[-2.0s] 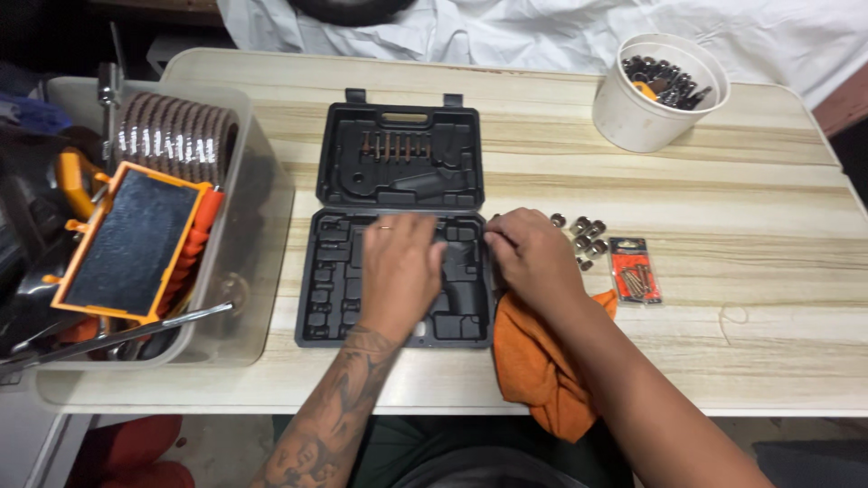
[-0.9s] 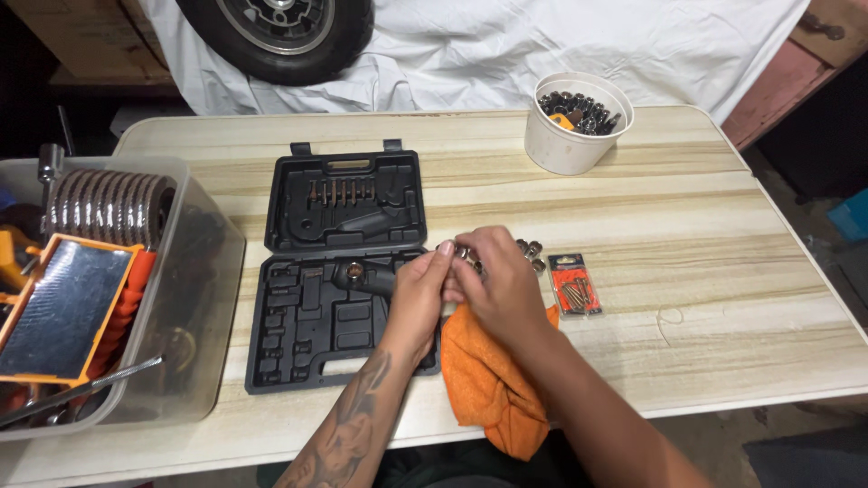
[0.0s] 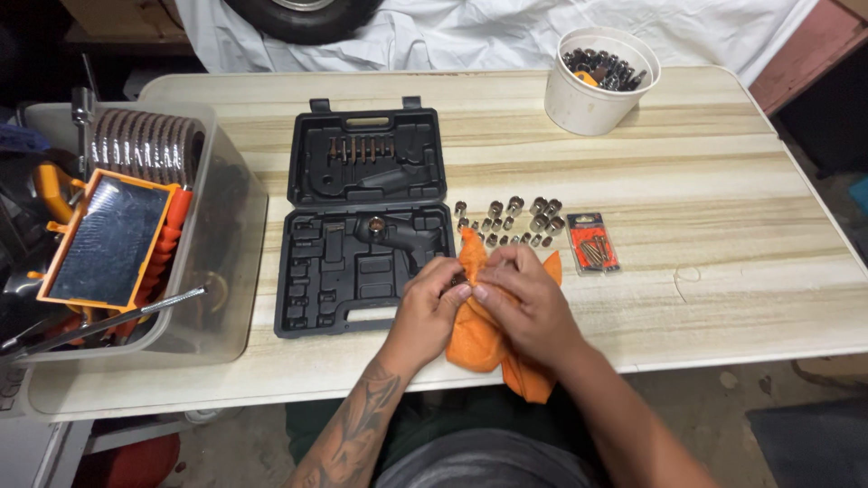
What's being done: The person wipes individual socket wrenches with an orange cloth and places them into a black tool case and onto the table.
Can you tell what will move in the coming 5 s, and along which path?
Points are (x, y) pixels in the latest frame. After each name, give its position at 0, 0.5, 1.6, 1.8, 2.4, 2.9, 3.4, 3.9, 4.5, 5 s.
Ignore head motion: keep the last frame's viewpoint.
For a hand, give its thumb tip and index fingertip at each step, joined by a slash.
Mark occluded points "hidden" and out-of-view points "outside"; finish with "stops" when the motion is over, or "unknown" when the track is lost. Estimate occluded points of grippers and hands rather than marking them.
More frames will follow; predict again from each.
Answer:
orange cloth: (486, 332) (494, 332) (522, 306) (524, 306) (493, 321) (499, 329) (495, 328) (498, 320) (492, 332) (499, 329)
chrome socket: (461, 259) (466, 273) hidden hidden (469, 255) hidden hidden hidden (480, 258) (471, 254)
left hand: (465, 286)/(465, 261) (464, 267)/(470, 270) (454, 251)/(469, 239) (458, 256)/(471, 241) (468, 262)/(477, 243) (459, 260)/(472, 259) (471, 272)/(480, 267) (464, 257)/(470, 240) (478, 269)/(482, 245) (464, 258)/(476, 238)
right hand: (478, 291)/(477, 276) (485, 289)/(474, 276) (470, 298)/(470, 255) (478, 285)/(477, 245) (491, 269)/(486, 251) (479, 282)/(472, 269) (487, 273)/(481, 269) (476, 272)/(482, 235) (494, 262)/(470, 252) (497, 265)/(486, 257)

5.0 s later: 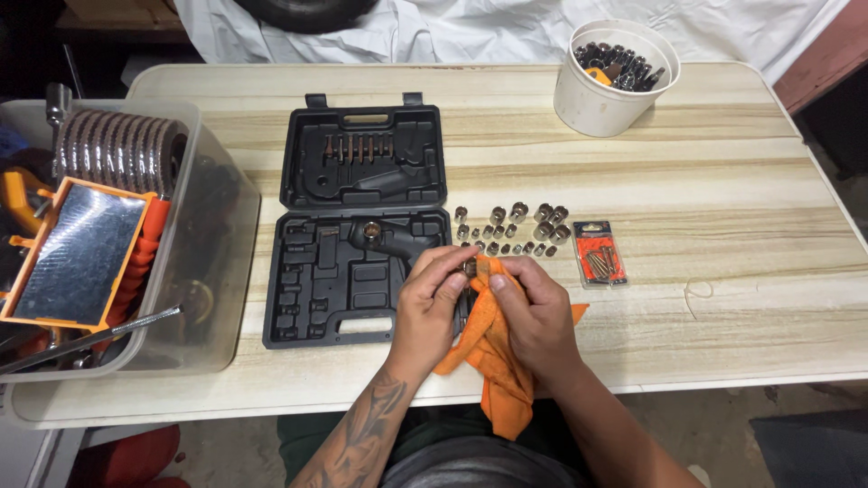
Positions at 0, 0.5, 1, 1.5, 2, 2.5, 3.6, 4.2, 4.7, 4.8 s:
orange cloth: (496, 350) (495, 353) (498, 362) (504, 355) (501, 360) (500, 363) (498, 367) (500, 359) (497, 366) (502, 358)
chrome socket: (469, 268) (471, 272) (461, 290) (473, 285) (472, 270) (468, 258) (451, 273) (456, 276) (440, 266) (427, 262)
left hand: (462, 273)/(476, 251) (469, 277)/(477, 259) (457, 265)/(472, 281) (463, 269)/(484, 285) (462, 260)/(474, 264) (455, 257)/(474, 251) (452, 273)/(462, 252) (440, 260)/(459, 270) (428, 265)/(437, 253) (420, 260)/(428, 246)
right hand: (497, 281)/(486, 271) (492, 275)/(494, 262) (476, 308)/(470, 291) (491, 289)/(490, 273) (476, 281)/(476, 244) (483, 279)/(484, 271) (473, 291)/(466, 277) (484, 293)/(485, 283) (456, 288)/(455, 248) (433, 289)/(434, 248)

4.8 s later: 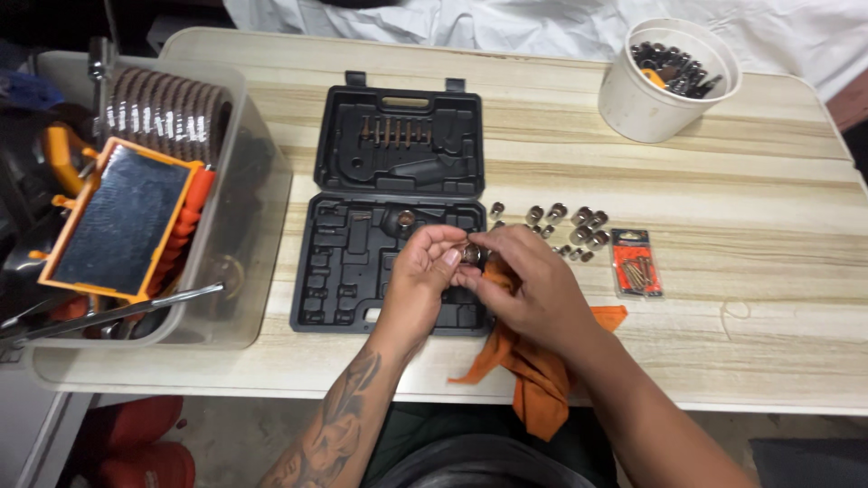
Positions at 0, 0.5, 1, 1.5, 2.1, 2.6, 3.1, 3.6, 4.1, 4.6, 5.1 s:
orange cloth: (529, 366) (529, 366) (529, 366) (529, 366) (529, 366) (529, 366) (528, 327) (531, 342) (523, 329) (520, 331) (522, 341)
chrome socket: (471, 253) (429, 222) (419, 227) (425, 221) stops
chrome socket: (556, 213) (556, 213) (556, 213) hidden hidden (514, 219) (489, 245) (485, 241) (481, 238) (492, 237) (495, 241)
left hand: (458, 250)/(466, 237) (409, 232)/(410, 214) (411, 236)/(409, 223) (503, 234)/(499, 226) (539, 243)/(546, 231) (516, 234)/(521, 202) (494, 255)/(504, 231) (496, 256)/(509, 250) (482, 245)/(492, 230) (491, 247)/(502, 233) (489, 246)/(496, 236)
right hand: (474, 283)/(478, 240) (431, 231)/(437, 218) (431, 230)/(441, 219) (546, 217)/(547, 213) (560, 226)/(558, 222) (549, 243)/(550, 216) (543, 261)/(546, 247) (508, 281)/(500, 262) (537, 259)/(532, 251) (512, 269)/(515, 233) (506, 271)/(509, 237)

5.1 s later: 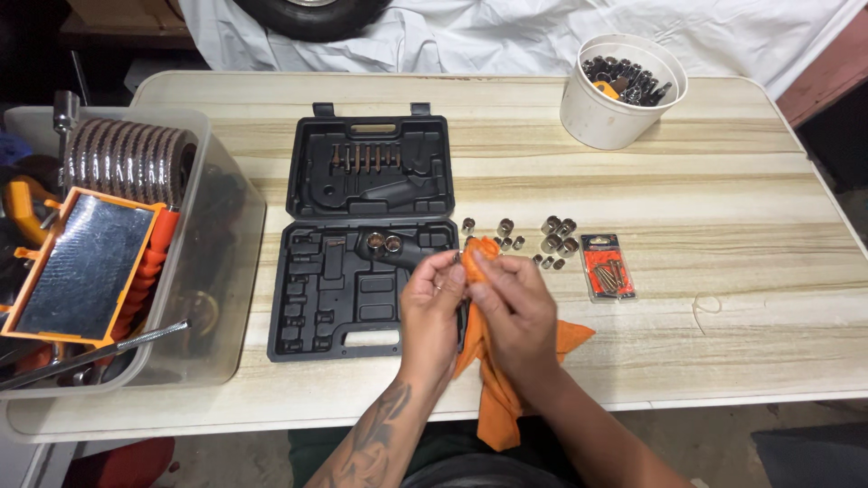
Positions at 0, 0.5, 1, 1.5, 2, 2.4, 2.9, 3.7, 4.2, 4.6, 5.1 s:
orange cloth: (494, 355) (493, 354) (490, 350) (496, 353) (497, 361) (500, 366) (501, 363) (507, 366) stops
chrome socket: (465, 258) (469, 262) (459, 263) (472, 269) (467, 275) (470, 277) (474, 281) (468, 274) (461, 280) (431, 251) (397, 246)
left hand: (458, 264)/(465, 254) (481, 279)/(472, 245) (456, 271)/(464, 251) (472, 278)/(474, 252) (471, 279)/(473, 254) (466, 270)/(473, 262) (464, 263)/(480, 290) (469, 277)/(473, 270) (461, 297)/(450, 270) (405, 274)/(398, 229) (381, 257)/(386, 240)
right hand: (473, 288)/(474, 255) (494, 268)/(485, 251) (479, 281)/(479, 257) (494, 268)/(471, 268) (492, 288)/(487, 267) (478, 301)/(478, 287) (488, 294)/(482, 285) (500, 289)/(493, 271) (461, 291)/(464, 263) (427, 260)/(429, 243) (401, 250)/(413, 246)

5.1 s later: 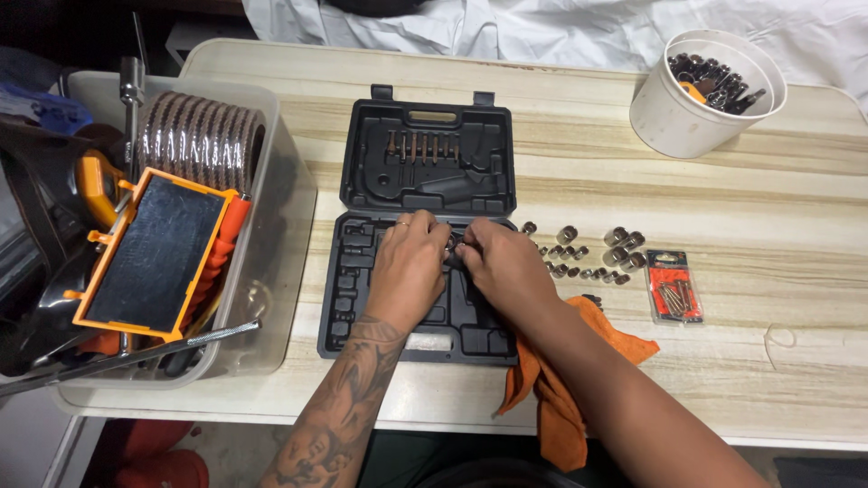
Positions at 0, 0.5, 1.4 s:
left hand: (438, 255)/(446, 238) (465, 252)/(465, 227) (583, 270)/(577, 270)
right hand: (460, 249)/(473, 245) (485, 246)/(494, 242) (619, 257)/(618, 253)

